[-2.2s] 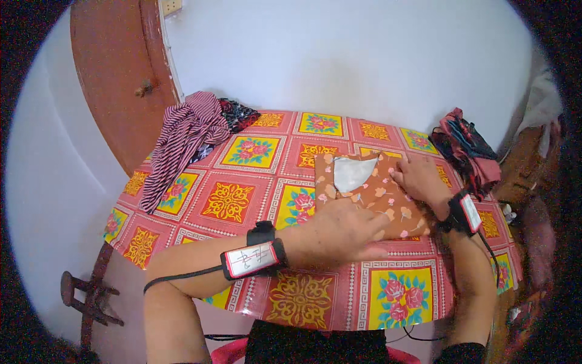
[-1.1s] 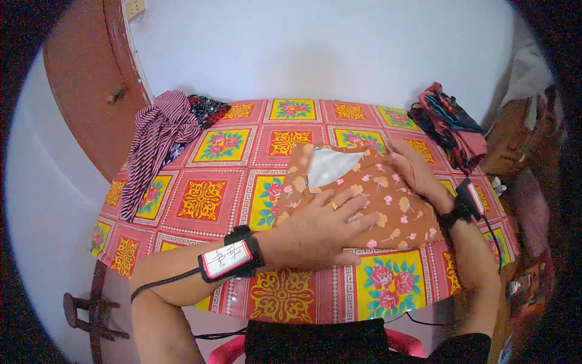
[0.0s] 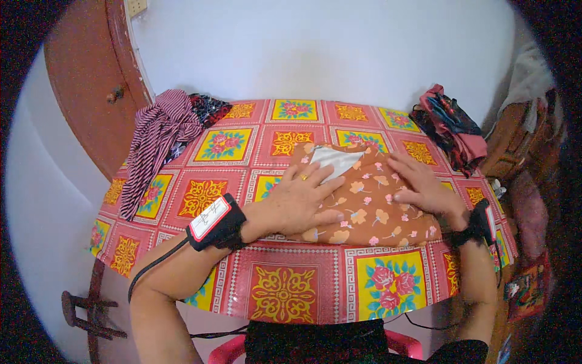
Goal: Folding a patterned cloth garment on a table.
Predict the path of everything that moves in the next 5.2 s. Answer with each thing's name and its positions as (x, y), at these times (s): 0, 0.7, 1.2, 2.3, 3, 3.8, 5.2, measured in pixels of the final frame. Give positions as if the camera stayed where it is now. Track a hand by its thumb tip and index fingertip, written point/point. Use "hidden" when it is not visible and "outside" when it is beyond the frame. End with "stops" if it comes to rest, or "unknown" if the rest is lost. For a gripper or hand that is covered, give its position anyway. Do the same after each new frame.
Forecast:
brown floral patterned garment: (359, 196) (360, 196) (362, 200) (350, 186) (345, 198) (348, 181) (348, 184)
left hand: (335, 216)/(339, 177) (329, 210)/(330, 172) (320, 210)/(324, 171) (333, 240)/(325, 200) (313, 216)/(329, 184) (312, 213)/(330, 180) (309, 212)/(324, 189)
right hand: (396, 203)/(392, 163) (407, 233)/(395, 174) (412, 232)/(397, 176) (399, 178)/(391, 166) (396, 228)/(382, 208) (398, 217)/(388, 194) (392, 216)/(388, 201)

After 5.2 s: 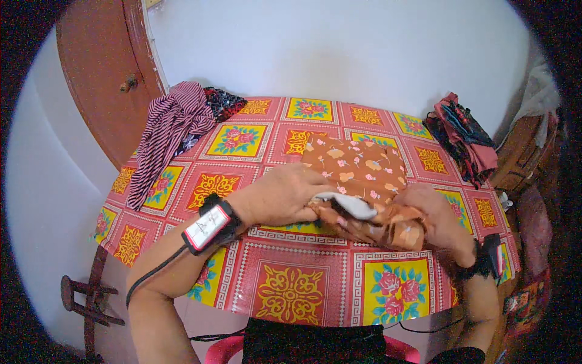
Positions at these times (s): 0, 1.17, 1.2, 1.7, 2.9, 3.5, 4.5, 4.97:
brown floral patterned garment: (357, 187) (362, 175) (362, 175) (358, 175) (360, 170) (376, 171) (352, 174) (356, 162)
left hand: (317, 212)/(334, 190) (332, 166)/(326, 146) (330, 165)/(324, 143) (338, 152)/(328, 138) (342, 177)/(345, 150) (364, 196)/(373, 171) (313, 147)/(309, 135) (377, 223)/(381, 188)
right hand: (399, 221)/(396, 206) (400, 181)/(400, 145) (399, 179)/(400, 144) (399, 163)/(396, 144) (398, 175)/(392, 153) (411, 160)/(409, 138) (370, 217)/(376, 178) (390, 191)/(380, 169)

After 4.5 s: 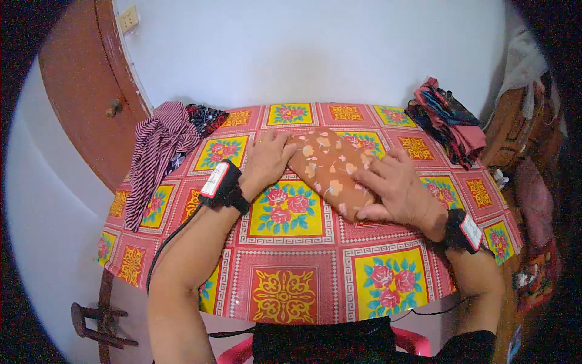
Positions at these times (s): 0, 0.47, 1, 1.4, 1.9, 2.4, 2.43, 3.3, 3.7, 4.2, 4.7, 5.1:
brown floral patterned garment: (336, 173) (338, 160) (353, 167) (355, 175) (340, 177) (322, 175) (321, 175) (320, 176) (321, 183) (333, 198) (317, 191) (323, 173)
left hand: (296, 151)/(292, 139) (365, 219)/(366, 183) (351, 219)/(368, 198) (338, 202)/(339, 182) (303, 173)/(312, 151) (243, 206)/(248, 177) (255, 211)/(266, 189) (287, 161)/(285, 143) (292, 180)/(282, 158) (338, 180)/(342, 151) (312, 156)/(313, 135) (354, 236)/(362, 196)
right hand: (357, 213)/(359, 173) (375, 185)/(364, 164) (393, 154)/(378, 156) (386, 157)/(377, 153) (375, 173)/(374, 147) (364, 195)/(359, 173) (365, 195)/(360, 173) (364, 195)/(359, 169) (379, 179)/(371, 162) (359, 205)/(358, 159) unknown

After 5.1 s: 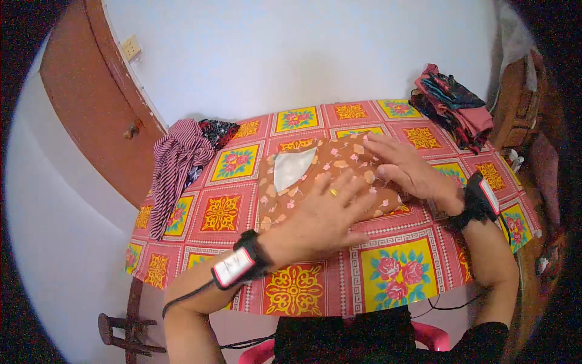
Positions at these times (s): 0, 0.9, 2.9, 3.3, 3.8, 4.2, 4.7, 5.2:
brown floral patterned garment: (327, 173) (326, 173) (366, 207) (369, 211) (369, 206) (371, 204) (370, 212) (370, 206)
left hand: (362, 231)/(367, 191) (312, 208)/(326, 190) (328, 226)/(331, 185) (345, 263)/(352, 212) (350, 271)/(356, 215) (341, 274)/(356, 228) (332, 251)/(345, 207) (331, 255)/(347, 208)
right hand: (378, 176)/(367, 146) (394, 155)/(389, 131) (395, 175)/(388, 149) (351, 187)/(334, 152) (341, 166)/(329, 149) (383, 134)/(379, 123) (335, 192)/(321, 163) (395, 174)/(390, 147)

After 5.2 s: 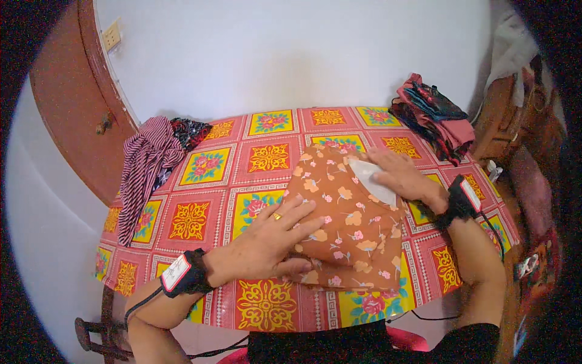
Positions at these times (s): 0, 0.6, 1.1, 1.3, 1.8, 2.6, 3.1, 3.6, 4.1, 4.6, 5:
brown floral patterned garment: (346, 217) (346, 217) (346, 218) (346, 218) (346, 217) (346, 218) (348, 217) (338, 221) (347, 220) (339, 205) (331, 201)
left hand: (304, 266)/(322, 219) (306, 266)/(324, 218) (305, 269)/(324, 219) (307, 269)/(322, 219) (306, 269)/(323, 218) (305, 270)/(324, 220) (307, 267)/(325, 224) (301, 236)/(305, 213) (310, 262)/(332, 224) (376, 270)/(386, 224) (293, 136)/(295, 123)
right hand: (372, 184)/(368, 156) (394, 164)/(398, 164) (398, 167)/(400, 167) (400, 166)/(401, 167) (403, 165)/(402, 166) (399, 174)/(394, 167) (390, 177)/(382, 159) (376, 220)/(361, 190) (392, 159)/(389, 142) (387, 163)/(386, 141) (387, 163)/(388, 140)

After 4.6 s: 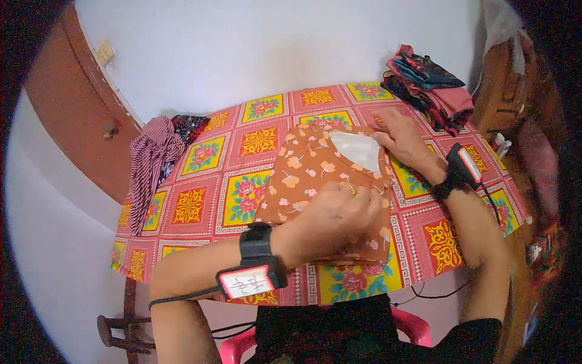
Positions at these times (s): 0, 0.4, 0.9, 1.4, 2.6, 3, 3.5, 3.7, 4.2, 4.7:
brown floral patterned garment: (327, 180) (320, 178) (300, 186) (299, 187) (301, 187) (306, 189) (287, 196) (289, 195) (296, 179) (298, 187)
left hand: (366, 245)/(372, 196) (273, 117)/(275, 105) (189, 174)/(185, 161) (269, 174)/(264, 149) (288, 206)/(286, 174) (288, 212)/(288, 196) (260, 200)/(262, 184) (236, 191)/(237, 176) (339, 221)/(351, 188) (277, 158)/(269, 136)
right hand: (378, 135)/(375, 114) (378, 136)/(377, 112) (364, 150)/(360, 121) (351, 187)/(342, 148) (353, 184)/(343, 148) (354, 185)/(343, 147) (352, 181)/(343, 145) stops

